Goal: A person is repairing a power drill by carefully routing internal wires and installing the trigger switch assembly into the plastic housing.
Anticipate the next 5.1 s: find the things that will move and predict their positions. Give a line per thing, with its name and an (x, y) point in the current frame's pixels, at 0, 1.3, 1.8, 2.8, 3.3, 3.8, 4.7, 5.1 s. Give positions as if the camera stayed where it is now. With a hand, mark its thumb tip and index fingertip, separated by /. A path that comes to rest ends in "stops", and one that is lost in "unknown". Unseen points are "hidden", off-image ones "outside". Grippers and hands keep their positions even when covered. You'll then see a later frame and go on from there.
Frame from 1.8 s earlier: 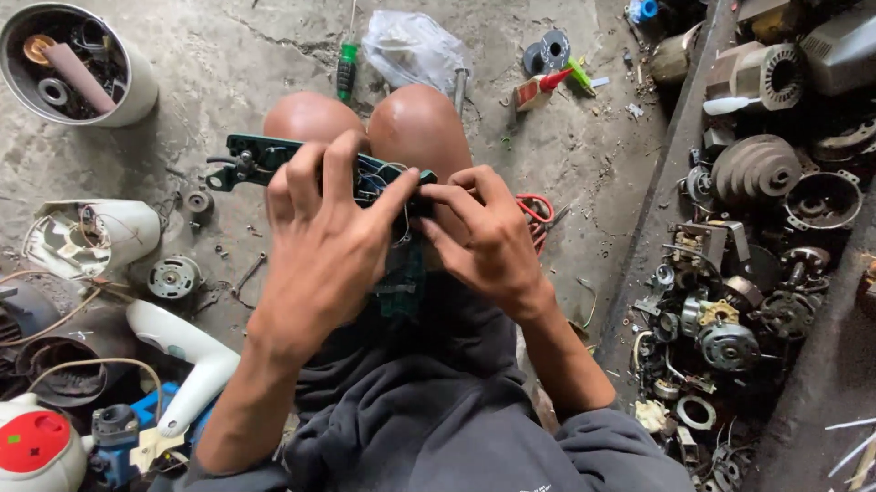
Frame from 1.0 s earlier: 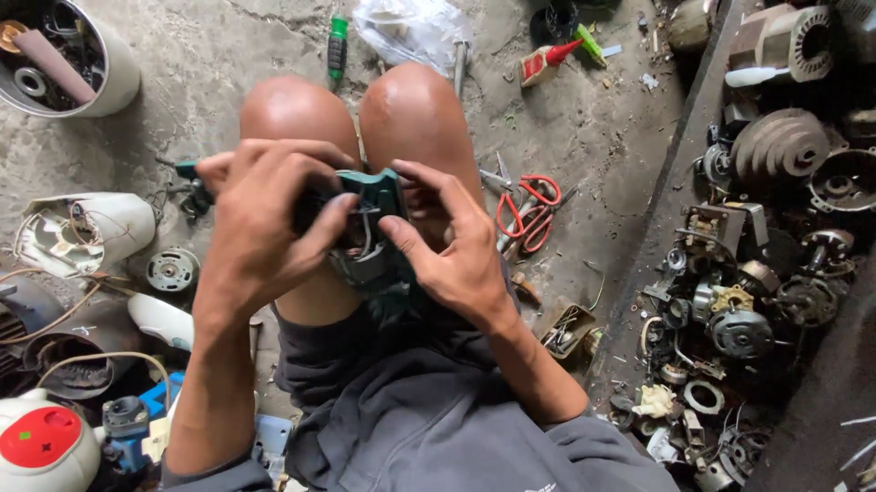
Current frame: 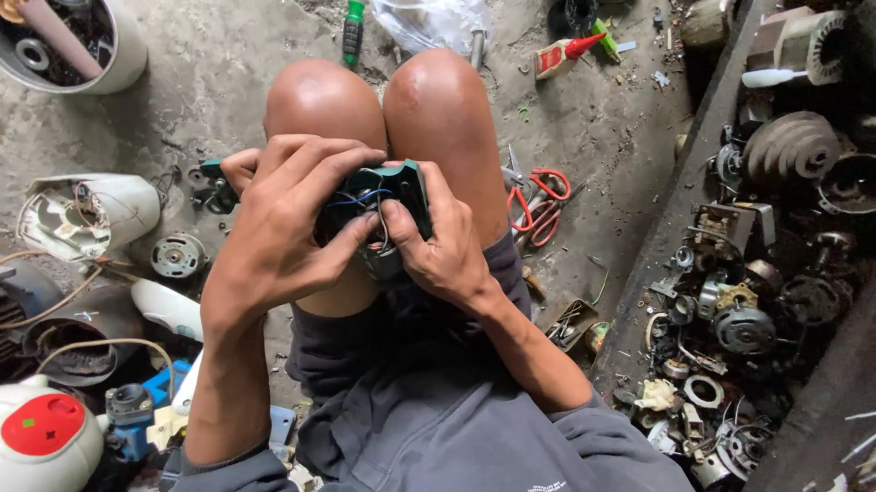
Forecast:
open green drill housing with motor and wiring: (376, 216) (398, 223) (405, 218) (393, 220) (396, 217) (397, 228) (394, 224) (389, 227)
left hand: (369, 222)/(380, 157) (348, 211)/(328, 152) (386, 195)/(383, 158) (372, 172)/(385, 152) (355, 190)/(359, 168) (401, 170)/(367, 161) (354, 162)/(354, 137) (323, 168)/(309, 148)
right hand: (388, 210)/(394, 172) (433, 199)/(428, 143) (440, 213)/(456, 145) (418, 178)/(404, 153) (424, 169)/(412, 147) (406, 181)/(405, 151) (421, 188)/(406, 166) (415, 188)/(396, 165)

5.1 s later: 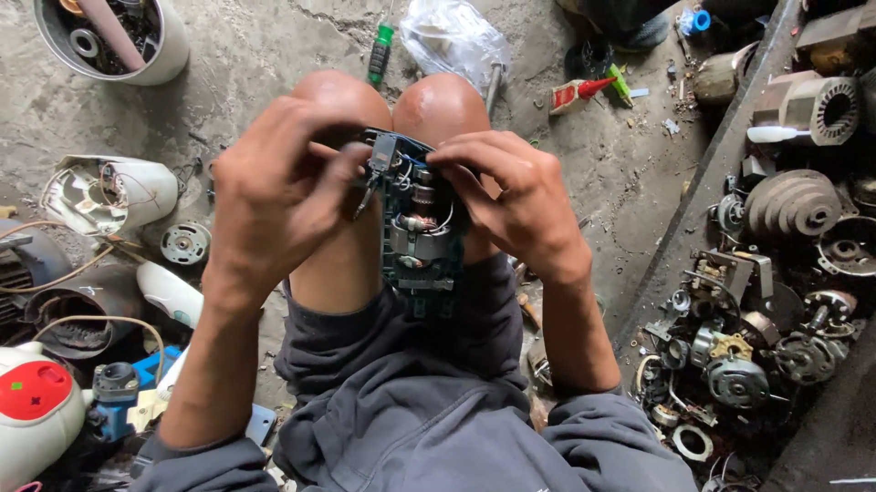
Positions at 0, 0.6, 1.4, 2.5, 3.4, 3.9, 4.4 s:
open green drill housing with motor and wiring: (418, 212) (401, 204) (402, 210) (411, 205) (404, 205) (393, 209) (389, 217)
left hand: (364, 150)/(356, 128) (404, 212)/(382, 172) (378, 173)/(377, 153) (392, 181)/(391, 162) (378, 194)/(352, 132) (335, 180)/(359, 132) (347, 180)/(376, 155)
right hand: (443, 181)/(430, 156) (448, 207)/(418, 159) (424, 196)/(414, 161) (428, 144)/(381, 115) (403, 146)/(386, 118) (399, 160)/(385, 146) (419, 185)/(408, 178)

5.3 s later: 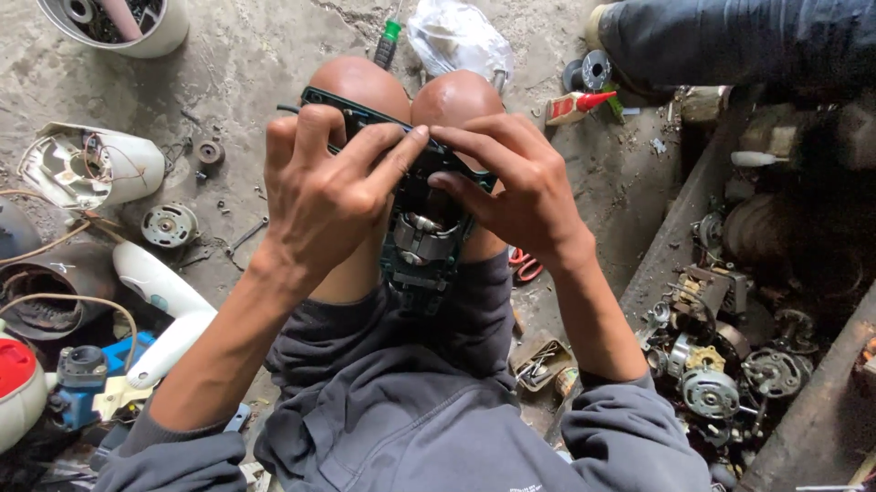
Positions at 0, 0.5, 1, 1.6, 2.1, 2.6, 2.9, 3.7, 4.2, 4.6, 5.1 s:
open green drill housing with motor and wiring: (418, 202) (406, 202) (405, 197) (408, 201) (409, 205) (405, 202) (407, 200) (397, 206) stops
left hand: (403, 142)/(423, 116) (390, 160)/(404, 141) (365, 188)/(409, 175) (372, 209)/(411, 197) (399, 172)/(386, 170) (377, 117)/(363, 119) (392, 179)/(387, 135) (381, 160)/(372, 151) (381, 164)/(358, 149) (381, 162)/(351, 159) (375, 171)/(368, 160)
right hand: (434, 178)/(435, 131) (433, 182)/(423, 148) (429, 179)/(428, 154) (430, 181)/(428, 156) (432, 186)/(417, 154) (420, 171)/(421, 154) (424, 171)/(427, 151) (411, 198)/(422, 150) (417, 188)/(426, 145) (419, 186)/(422, 146) (418, 205)/(430, 150)

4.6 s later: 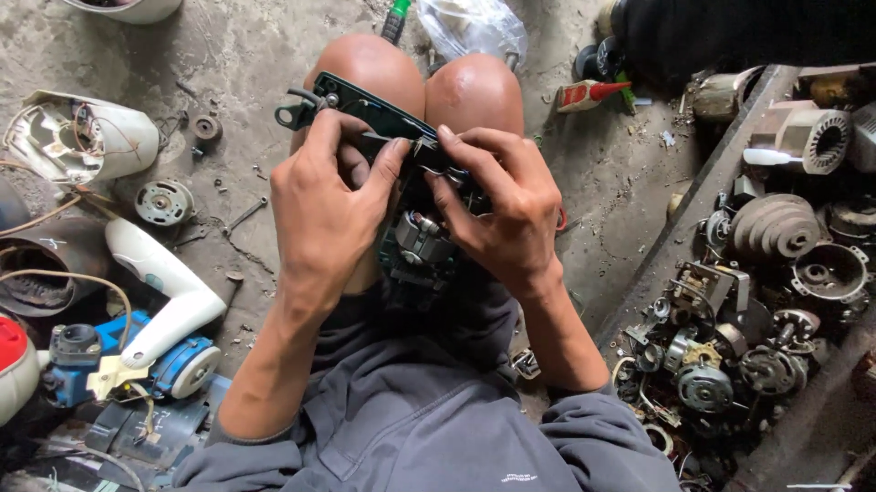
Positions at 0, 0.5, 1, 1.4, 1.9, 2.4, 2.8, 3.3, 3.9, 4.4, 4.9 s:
left hand: (399, 148)/(367, 144) (393, 157)/(386, 145) (390, 124)/(387, 176) (387, 152)/(387, 177) (412, 180)/(404, 181) (408, 170)/(417, 142) (388, 206)/(383, 159) (394, 147)/(392, 109) (380, 189)/(358, 121) (329, 163)/(308, 105) (428, 242)/(429, 128)
right hand: (437, 174)/(444, 133) (433, 194)/(449, 138) (434, 190)/(450, 134) (429, 189)/(455, 144) (440, 186)/(458, 154) (433, 179)/(443, 154) (438, 175)/(450, 148) (436, 184)/(450, 159) (437, 177)/(455, 149) (439, 176)/(455, 146) (389, 204)/(407, 165)

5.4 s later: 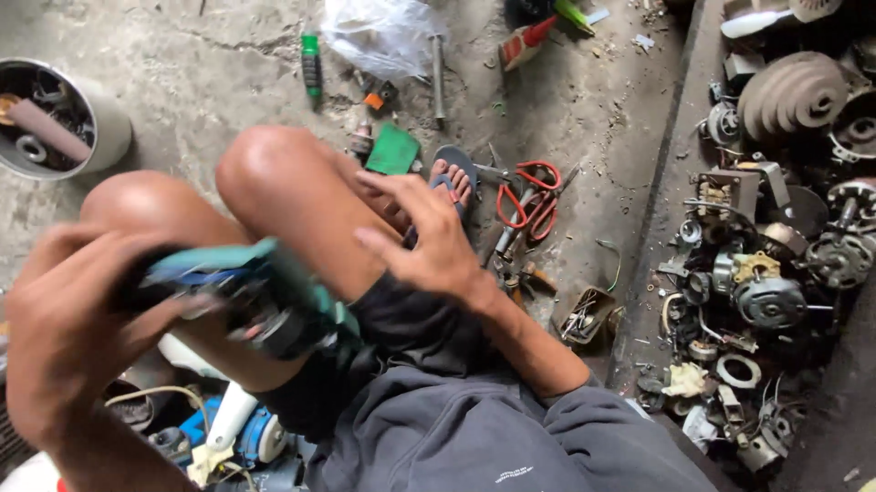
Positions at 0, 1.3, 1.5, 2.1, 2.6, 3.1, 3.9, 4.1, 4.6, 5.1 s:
open green drill housing with motor and wiring: (239, 294) (322, 195) (323, 163) (333, 180) (335, 183) (333, 182) (334, 180) (323, 184) stops
orange and black trigger switch: (379, 96) (434, 137) (495, 115) (357, 273) (345, 284) (369, 287) (372, 289) (371, 286) (348, 305) (336, 325)
left hand: (203, 312)/(177, 244) (256, 220)/(218, 223) (292, 229)/(226, 195) (258, 272)/(248, 230) (280, 269)/(271, 255) (270, 276)/(275, 257) (288, 272)/(264, 243) (312, 305)/(296, 288) (384, 321)/(320, 266) (382, 371)/(321, 287)
right hand: (363, 237)/(362, 175) (427, 168)/(433, 146) (462, 136)/(479, 126) (354, 315)/(365, 231) (349, 320)/(350, 235) (380, 309)/(352, 235) (394, 264)/(354, 262) (409, 237)/(345, 237) (371, 294)/(322, 244) (388, 283)/(327, 249)

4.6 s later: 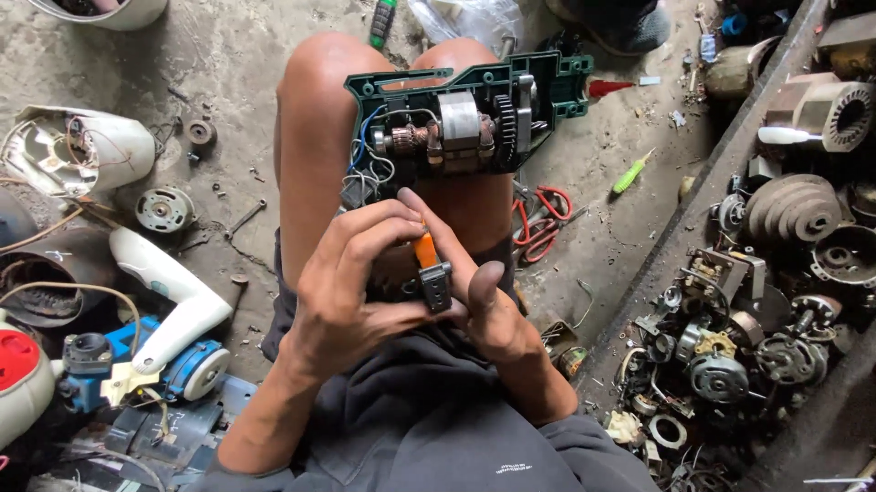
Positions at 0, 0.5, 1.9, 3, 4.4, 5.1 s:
open green drill housing with motor and wiring: (442, 134) (442, 134) (442, 134) (442, 134) (426, 148) (434, 145)
orange and black trigger switch: (433, 273) (416, 292) (411, 282) (413, 298) (415, 227) (442, 242)
left hand: (450, 297)/(415, 224) (450, 350)/(410, 247) (380, 252)/(434, 254) (383, 298)/(428, 313) (318, 176)/(339, 235) (361, 236)/(385, 219)
right hand: (502, 271)/(401, 200) (498, 262)/(403, 207) (414, 321)/(423, 256) (425, 319)/(435, 273) (412, 248)/(428, 197) (450, 267)/(476, 223)

